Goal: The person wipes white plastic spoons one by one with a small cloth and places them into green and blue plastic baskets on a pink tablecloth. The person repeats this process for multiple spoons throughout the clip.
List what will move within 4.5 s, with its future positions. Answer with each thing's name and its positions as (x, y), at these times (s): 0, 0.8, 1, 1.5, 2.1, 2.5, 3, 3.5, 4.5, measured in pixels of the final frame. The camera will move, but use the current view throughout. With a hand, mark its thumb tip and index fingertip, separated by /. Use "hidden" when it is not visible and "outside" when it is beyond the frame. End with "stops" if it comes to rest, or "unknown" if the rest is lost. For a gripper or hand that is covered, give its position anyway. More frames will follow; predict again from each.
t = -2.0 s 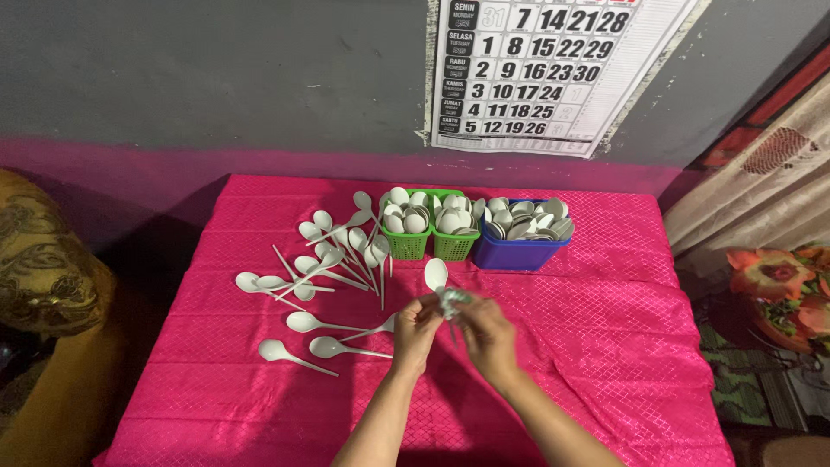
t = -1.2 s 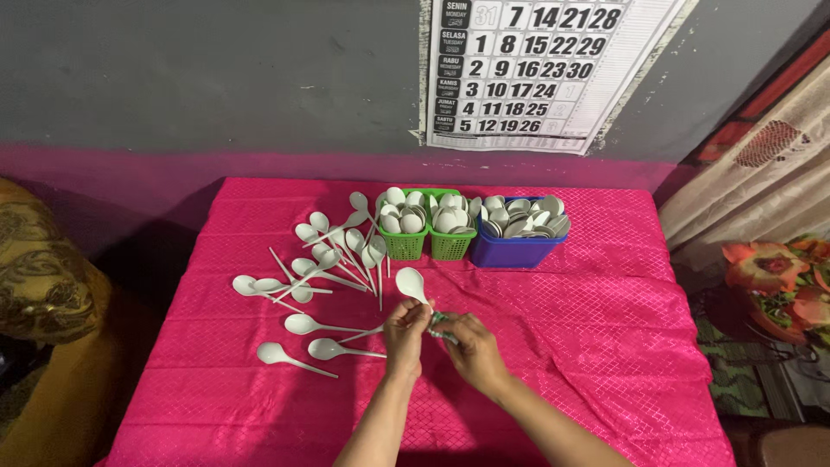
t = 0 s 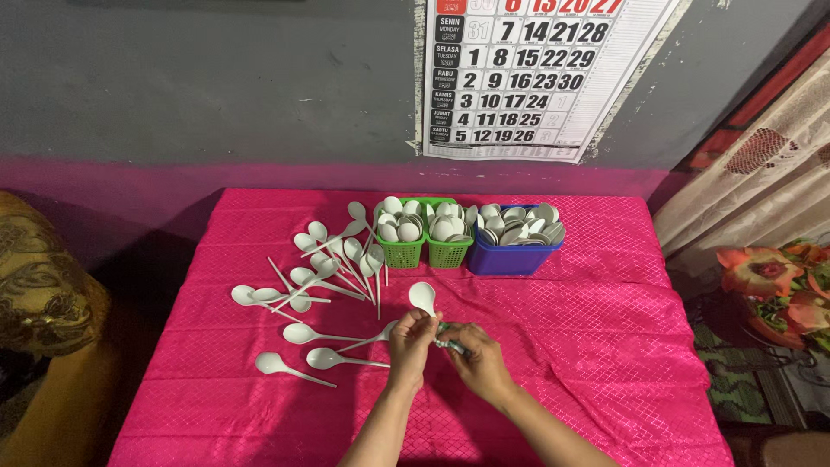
small green and white checked cloth: (449, 339) (451, 341) (449, 356) (449, 356) (451, 355) (452, 356) (447, 360) (445, 318) (448, 323)
white plastic spoon: (429, 311) (430, 315) (422, 310) (423, 314) (427, 324) (428, 326) (423, 318) (447, 330) (422, 320)
left hand: (434, 320)/(434, 317) (435, 321)/(436, 320) (426, 315)/(427, 314) (429, 319)/(430, 319) (432, 328)/(436, 327) (434, 330)/(436, 331) (426, 324)/(429, 321) (441, 338)/(448, 327) (427, 329)/(428, 322)
right hand: (448, 352)/(443, 340) (452, 354)/(445, 343) (452, 360)/(444, 350) (454, 364)/(443, 352) (453, 361)/(444, 350) (451, 362)/(443, 351) (452, 365)/(442, 355) (456, 337)/(446, 323) (456, 341)/(448, 327)

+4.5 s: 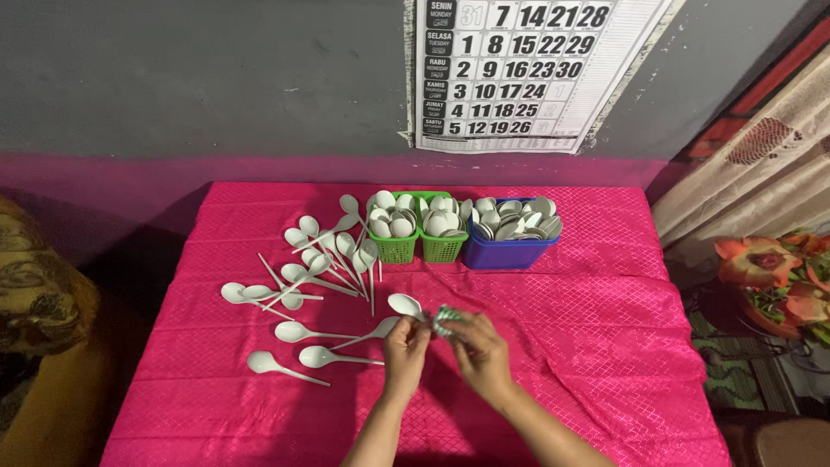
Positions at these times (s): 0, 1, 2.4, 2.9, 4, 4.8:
small green and white checked cloth: (446, 320) (587, 230) (474, 308) (449, 333) (483, 296) (477, 287)
white plastic spoon: (420, 317) (606, 212) hidden hidden hidden hidden
white plastic spoon: (371, 335) (371, 335) (384, 334) (401, 313) (464, 321) (458, 312)
left hand: (426, 326)/(426, 319) (496, 261)/(496, 237) (386, 334)/(387, 320) (405, 320)/(396, 307) (466, 334)/(469, 317) (462, 322)/(468, 310)
right hand: (455, 339)/(447, 325) (610, 217)/(598, 204) (475, 296)/(468, 289) (451, 330)/(449, 315) (486, 311)/(483, 299) (482, 308)/(476, 292)

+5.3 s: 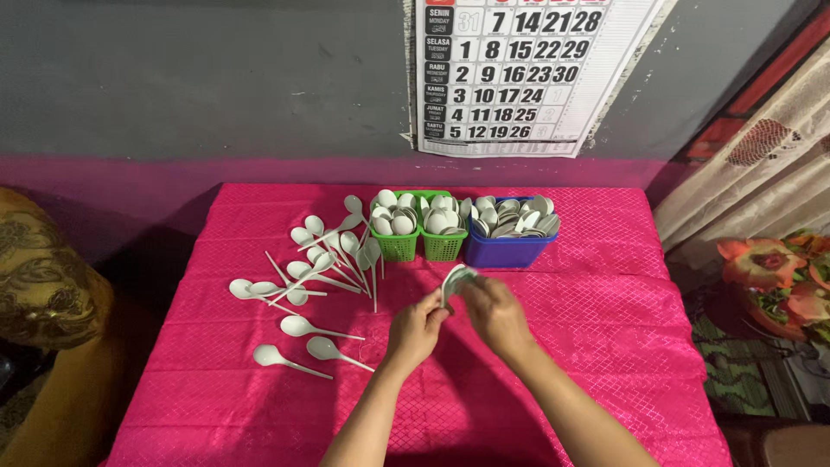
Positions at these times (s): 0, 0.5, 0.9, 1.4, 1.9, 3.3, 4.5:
small green and white checked cloth: (462, 279) (463, 268) (450, 277) (468, 279) (462, 278) (460, 277) (454, 295)
left hand: (447, 310)/(451, 295) (445, 310)/(449, 291) (444, 308)/(445, 291) (437, 308)/(439, 290) (449, 313)/(457, 300) (438, 317)/(449, 312) (435, 307)/(445, 305)
right hand: (466, 295)/(459, 282) (467, 294)/(458, 275) (455, 303)/(446, 286) (471, 290)/(463, 283) (474, 302)/(466, 283) (466, 297)/(458, 278) (465, 318)/(456, 294)

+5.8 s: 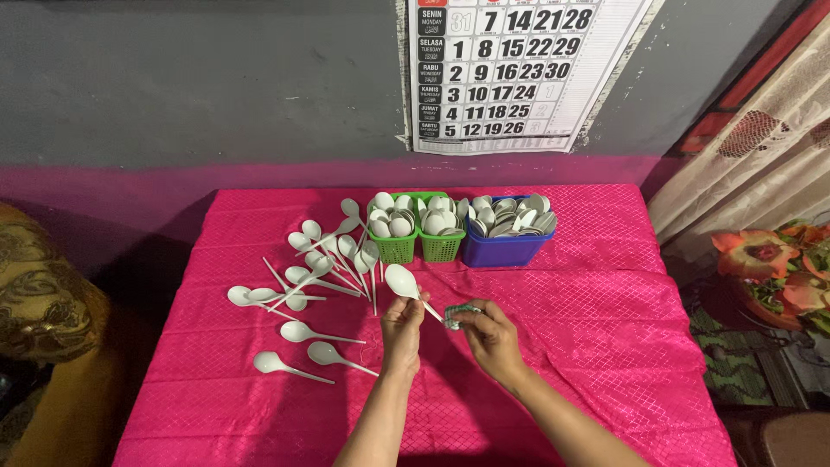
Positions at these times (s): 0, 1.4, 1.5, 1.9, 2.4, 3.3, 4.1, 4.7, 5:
small green and white checked cloth: (458, 317) (458, 298) (473, 284) (475, 282) (465, 305) (481, 308) (481, 309) (477, 307) (469, 309)
white plastic spoon: (418, 297) (447, 313) (457, 318) (460, 312) (442, 291) (486, 236) (488, 218) hidden hidden
left hand: (419, 299)/(418, 286) (451, 322)/(446, 300) (458, 326)/(454, 305) (461, 322)/(457, 304) (448, 297)/(439, 289) (488, 241)/(482, 219) (479, 229)/(493, 214) (457, 274)/(467, 253) (395, 345)/(399, 326)
right hand: (467, 328)/(457, 317) (465, 315)/(455, 298) (473, 302)/(468, 288) (475, 304)/(469, 288) (467, 318)/(465, 300) (486, 319)/(481, 303) (486, 319)/(483, 305) (483, 319)/(478, 304) (477, 320)/(470, 308)

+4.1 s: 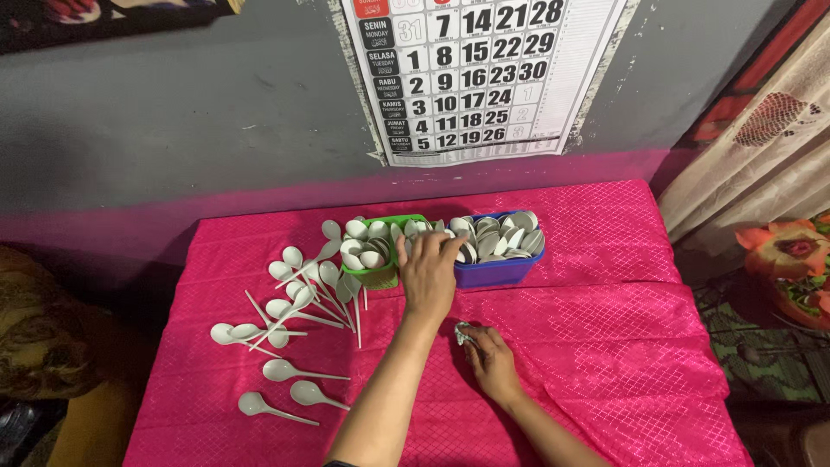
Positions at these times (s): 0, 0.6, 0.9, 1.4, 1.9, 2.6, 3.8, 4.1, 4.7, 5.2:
small green and white checked cloth: (463, 333) (459, 331) (449, 335) (355, 383) (391, 360) (394, 366) (388, 368) (403, 351) (389, 370) (404, 359)
white plastic spoon: (324, 400) (324, 400) (324, 400) (321, 392) (327, 389) (356, 372) (389, 373) (396, 378) (390, 369) (394, 380)
left hand: (447, 254)/(461, 237) (426, 305)/(434, 282) (369, 378)/(372, 358) (330, 391)/(298, 386) (335, 390)/(309, 376) (361, 384)/(360, 371) (385, 391)/(386, 373) (391, 393)/(393, 372) (383, 386)/(384, 368) (392, 394)/(392, 374)
right hand: (469, 345)/(464, 330) (466, 344)/(460, 329) (458, 346)/(449, 334) (369, 392)/(350, 384) (399, 372)/(391, 357) (399, 376)/(395, 360) (396, 379)/(387, 369) (404, 371)/(397, 357) (393, 387)/(385, 373) (406, 377)/(397, 363)

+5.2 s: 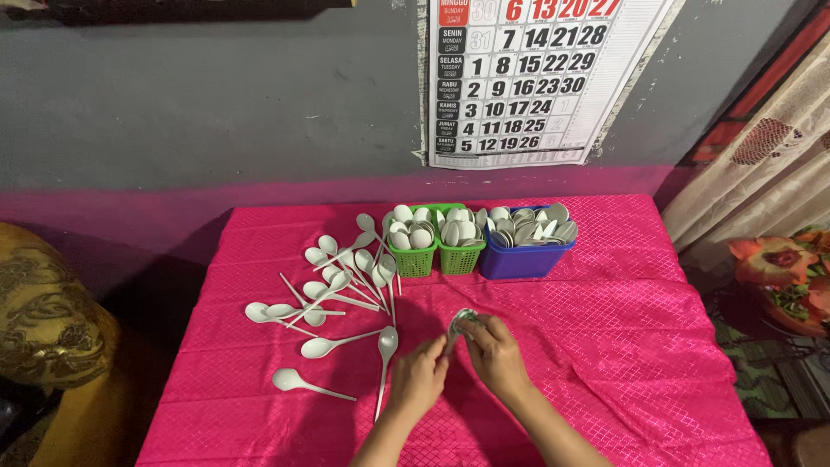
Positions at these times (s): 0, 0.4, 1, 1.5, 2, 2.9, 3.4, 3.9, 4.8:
small green and white checked cloth: (464, 320) (468, 319) (455, 328) (474, 306) (458, 317) (460, 319) (467, 309) (455, 321) (475, 311)
white plastic spoon: (450, 344) (452, 345) (443, 334) (452, 338) (447, 329) (446, 330) (455, 334) (448, 326) (436, 312)
left hand: (448, 357)/(446, 339) (447, 361)/(445, 347) (443, 350)/(440, 335) (447, 353)/(448, 332) (447, 349)/(446, 329) (442, 351)/(442, 334) (450, 351)/(447, 336) (449, 345)/(446, 328) (434, 329)/(431, 309)

